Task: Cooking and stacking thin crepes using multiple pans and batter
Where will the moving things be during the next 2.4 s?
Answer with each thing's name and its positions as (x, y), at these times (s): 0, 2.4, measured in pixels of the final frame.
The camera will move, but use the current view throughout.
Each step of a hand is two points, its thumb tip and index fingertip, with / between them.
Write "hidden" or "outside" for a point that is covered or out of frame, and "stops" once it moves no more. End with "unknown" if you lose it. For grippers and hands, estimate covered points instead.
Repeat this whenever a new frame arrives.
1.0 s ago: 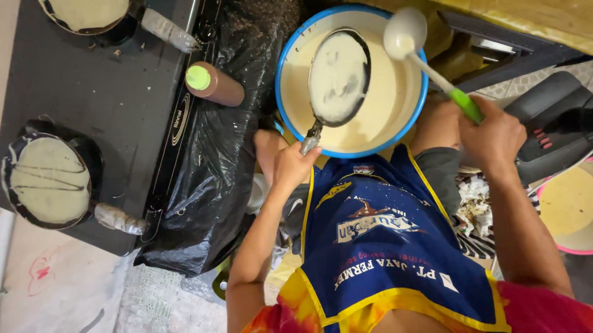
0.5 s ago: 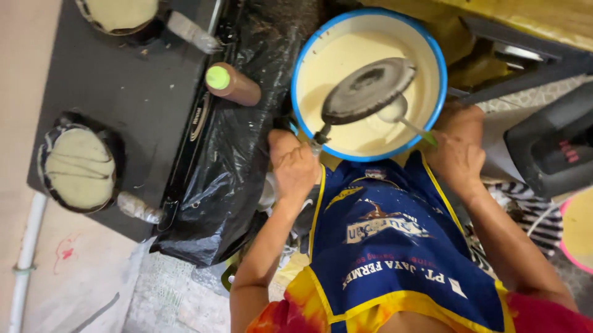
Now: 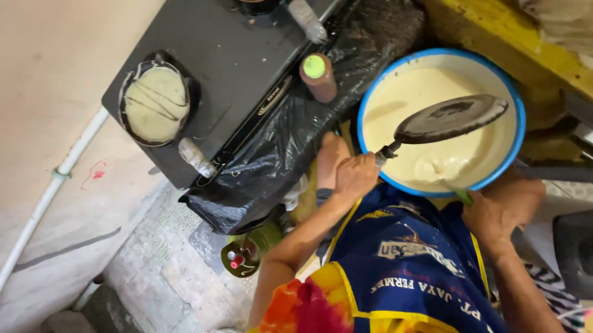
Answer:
small black crepe pan: (450, 119) outside
ladle with green handle: (449, 186) (475, 192)
small black crepe pan: (259, 5) outside
left hand: (378, 160)/(370, 162) (294, 138)/(302, 159)
right hand: (465, 206)/(463, 189) outside

